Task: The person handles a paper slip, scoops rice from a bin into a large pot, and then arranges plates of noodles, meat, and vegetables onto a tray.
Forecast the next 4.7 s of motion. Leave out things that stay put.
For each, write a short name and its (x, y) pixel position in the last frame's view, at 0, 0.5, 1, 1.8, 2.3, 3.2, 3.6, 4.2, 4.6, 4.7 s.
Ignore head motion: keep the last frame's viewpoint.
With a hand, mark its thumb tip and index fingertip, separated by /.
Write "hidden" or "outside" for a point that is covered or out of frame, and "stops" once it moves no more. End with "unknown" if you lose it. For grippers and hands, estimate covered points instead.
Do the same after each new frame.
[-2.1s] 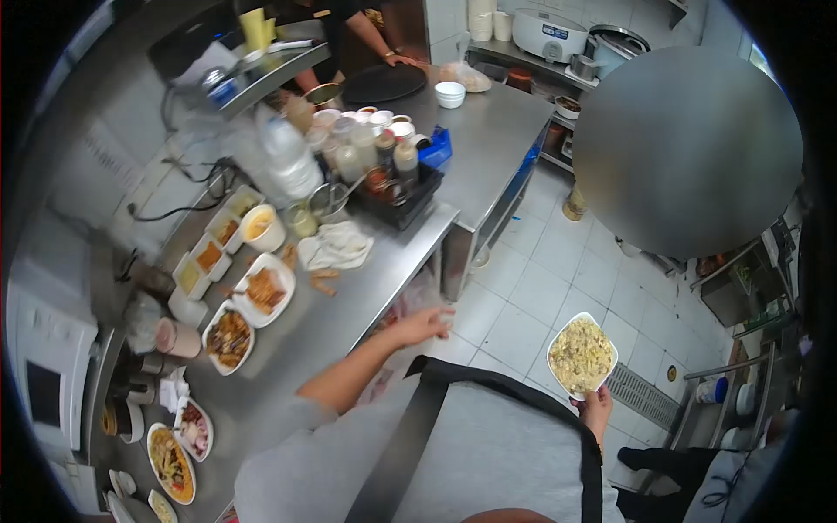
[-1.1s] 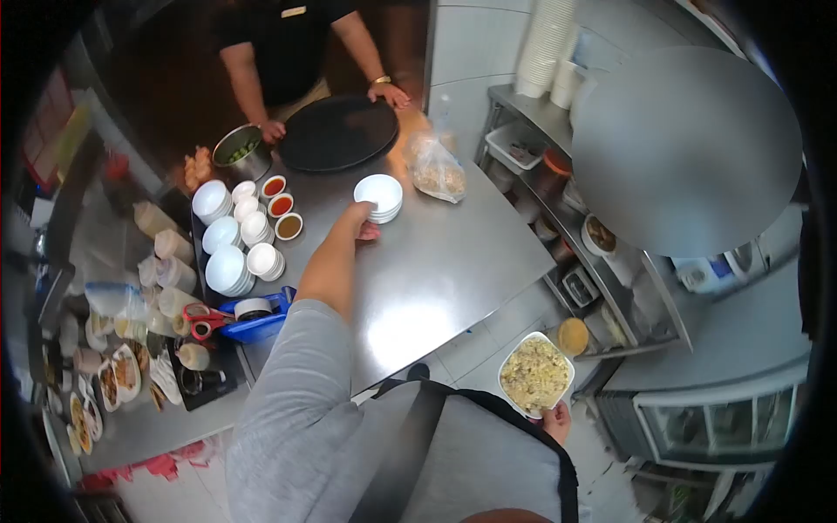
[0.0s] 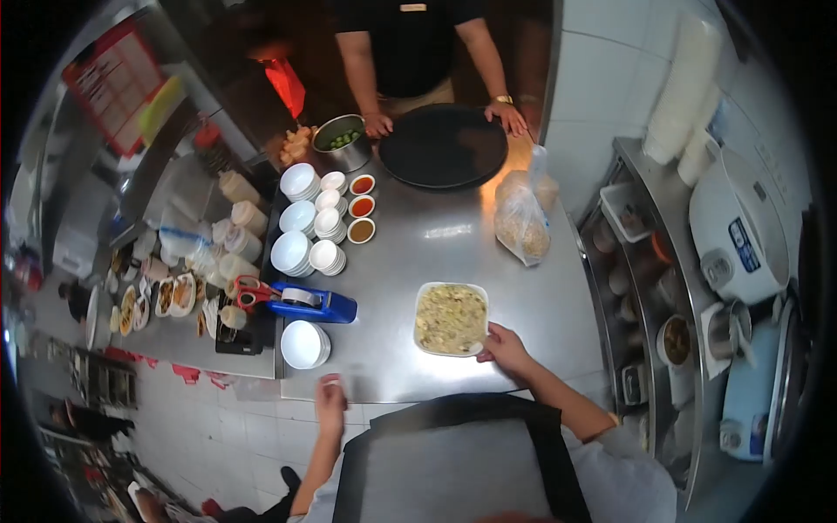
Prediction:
square white plate of fried rice: (451, 319) (422, 305) stops
clear plastic bag of food: (523, 220) (519, 217) (653, 179) (674, 168) stops
square white plate of sliced pork: (183, 294) (183, 294) (183, 294) (183, 294) (183, 294) (189, 294) (171, 300) (180, 361) (314, 307) (374, 269)
wooden clothespin: hidden hidden hidden hidden hidden (183, 280) (168, 278) (201, 330) (382, 259) (439, 232)
left hand: (333, 382)/(332, 375) (375, 361)/(378, 358) (393, 367)/(390, 366) (452, 471)/(448, 463) (309, 464)/(317, 466) (197, 301)/(200, 303) (175, 312)/(177, 308) (192, 370)/(197, 356) (277, 351)/(296, 321) (286, 363)/(307, 337)
right hand: (482, 337)/(484, 319) (523, 188)/(533, 180) (669, 144)/(666, 142) (491, 330)/(482, 315) (325, 454)/(319, 451) (309, 379)/(311, 375) (234, 386)/(236, 380) (214, 377)/(222, 350) (379, 330)/(396, 300) (435, 295)/(453, 266)

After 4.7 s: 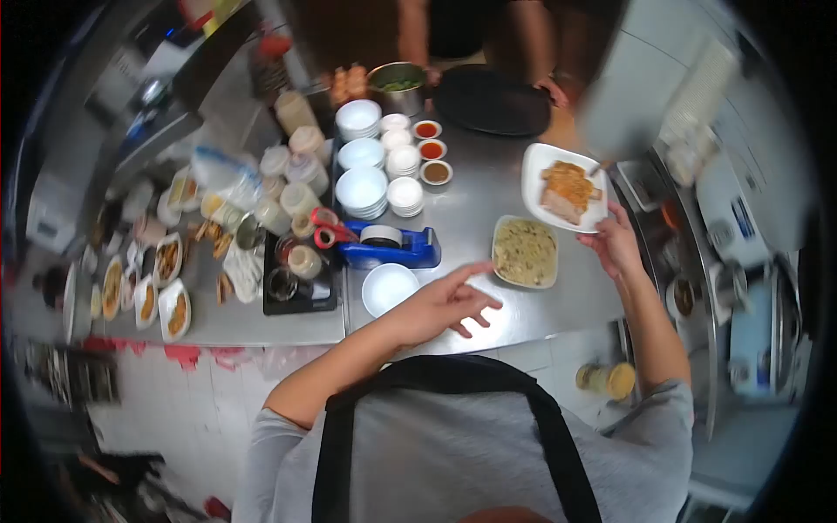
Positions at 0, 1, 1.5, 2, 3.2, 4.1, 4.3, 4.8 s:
square white plate of sliced pork: (565, 188) (378, 111) stops
square white plate of braised eggplant: (167, 259) (167, 259) (167, 259) (171, 241) (228, 328) (223, 326) (216, 320) (210, 310)
white wiping cloth: (243, 269) (243, 269) (243, 269) (243, 269) (206, 270) stops
left hand: (483, 296)/(488, 264) (156, 287)/(156, 290) (157, 268)/(156, 268) (180, 243)/(181, 249) (196, 350)/(208, 332) (194, 348)/(204, 328) (190, 345)/(198, 326) (188, 339)/(194, 321)
right hand: (596, 223)/(598, 201) (620, 203)/(620, 200) (578, 255)/(580, 258) (316, 274)/(316, 270) (204, 298)/(200, 296) (215, 300)/(216, 298) (214, 294)/(216, 292) (216, 290)/(218, 289)

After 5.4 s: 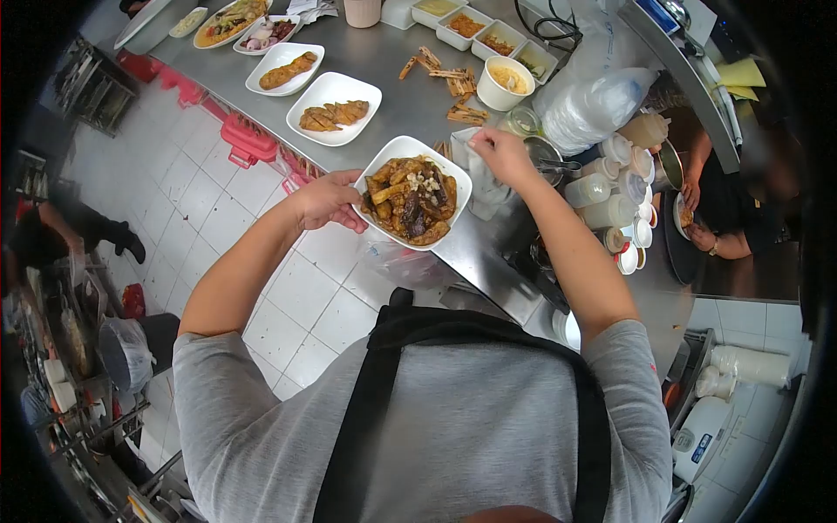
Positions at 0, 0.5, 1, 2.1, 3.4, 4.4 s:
square white plate of braised eggplant: (412, 195) (394, 189) (399, 194) (399, 190) (399, 169) (402, 172)
white wiping cloth: (480, 177) (474, 186) (476, 188) (468, 200) (473, 201) (476, 213)
left hand: (361, 200)/(376, 179) (350, 202)/(363, 183) (352, 199)/(371, 182) (353, 195)/(370, 177) (353, 183)/(367, 166) (357, 186)/(368, 170)
right hand: (476, 145)/(477, 145) (478, 149)/(481, 145) (446, 149)/(445, 143) (454, 175)/(445, 175) (456, 147)/(449, 146) (457, 170)/(446, 172)

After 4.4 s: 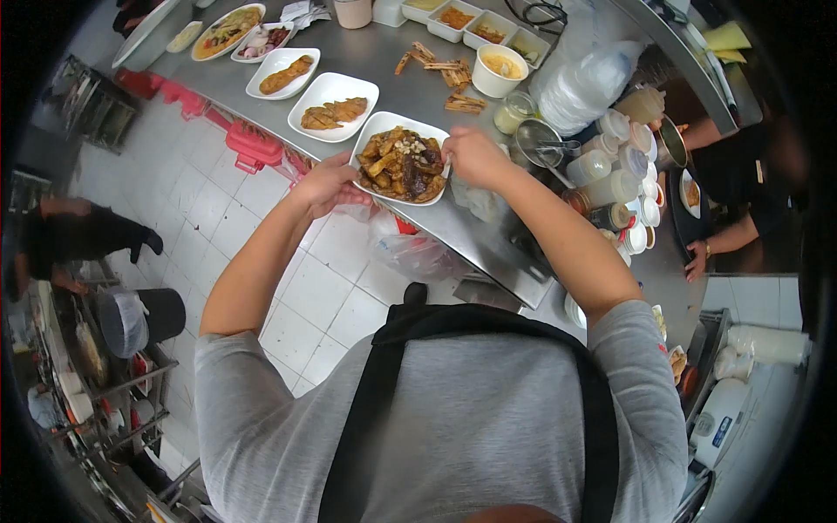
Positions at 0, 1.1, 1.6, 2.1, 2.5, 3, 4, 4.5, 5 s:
square white plate of fried rice: (658, 322) (658, 322) (658, 322) (658, 322) (653, 339) (641, 369) (714, 271) (720, 252) (723, 238)
square white plate of braised eggplant: (402, 160) (700, 316) (673, 336) (659, 339) (658, 339) (672, 297) (688, 258) (698, 244) (699, 245)
white wiping cloth: (479, 196) (483, 168) stops
white plate of fried chicken: hidden (671, 366) (686, 305) stops
white plate of fried chicken: (677, 362) (677, 362) (686, 395) (673, 376) (670, 350) stops
left hand: (359, 176)/(369, 161) (676, 316)/(668, 292) (649, 340)/(646, 323) (631, 348)/(629, 329) (631, 349)/(631, 328) (654, 301)/(655, 290) (674, 258)/(670, 243) (687, 242)/(684, 234) (688, 271)/(688, 261)
right hand: (456, 155)/(445, 158) (674, 391)/(670, 387) (658, 396)/(657, 385) (661, 390)/(662, 382) (644, 364)/(644, 356) (634, 388)/(637, 378) (706, 288)/(706, 284) (713, 266)/(714, 259) (716, 281)/(715, 271)

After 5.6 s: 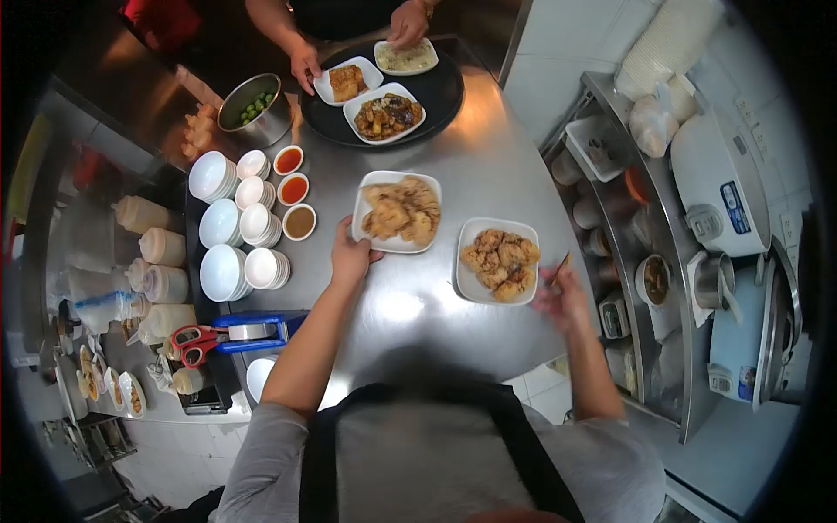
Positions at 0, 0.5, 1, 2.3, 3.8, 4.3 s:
white plate of fried chicken: (498, 261) (474, 206) (468, 187) stops
wooden clothespin: (562, 264) (522, 231) (472, 264) hidden (255, 411) (255, 411)
left hand: (370, 242)/(358, 218) (372, 254)/(354, 237) (371, 295)/(357, 273) (161, 409)/(148, 402) (163, 417)/(154, 410) (160, 419)/(153, 414)
right hand: (558, 263)/(554, 262) (516, 235)/(515, 230) (466, 282)/(467, 271) unknown

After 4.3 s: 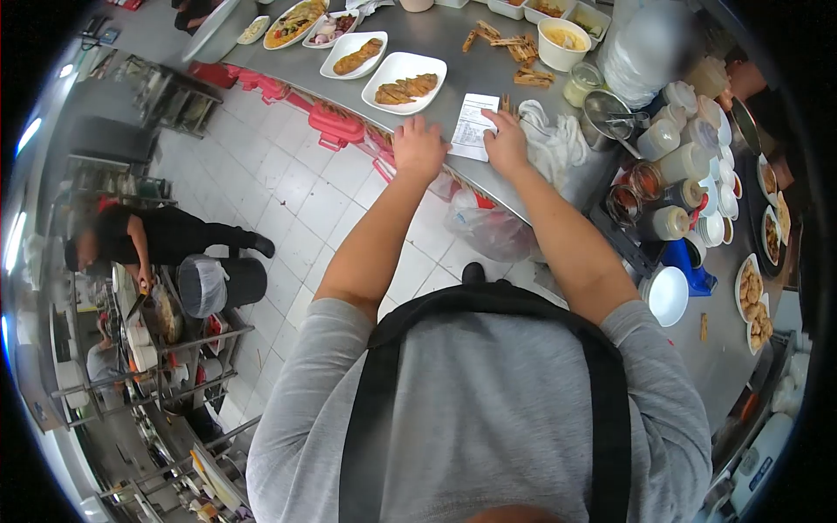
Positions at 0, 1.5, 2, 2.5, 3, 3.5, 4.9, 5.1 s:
round plate of crispy noodles with vegetables: (296, 22) (296, 22) (293, 24) (279, 19) (326, 21) (431, 8) (498, 96) (579, 235)
left hand: (442, 147)/(439, 132) (283, 53)/(289, 56) (294, 38)/(293, 37) (271, 40)/(274, 35) (295, 51)/(303, 46) (393, 34)/(400, 25) (413, 113)/(441, 89) (477, 219)/(514, 194)

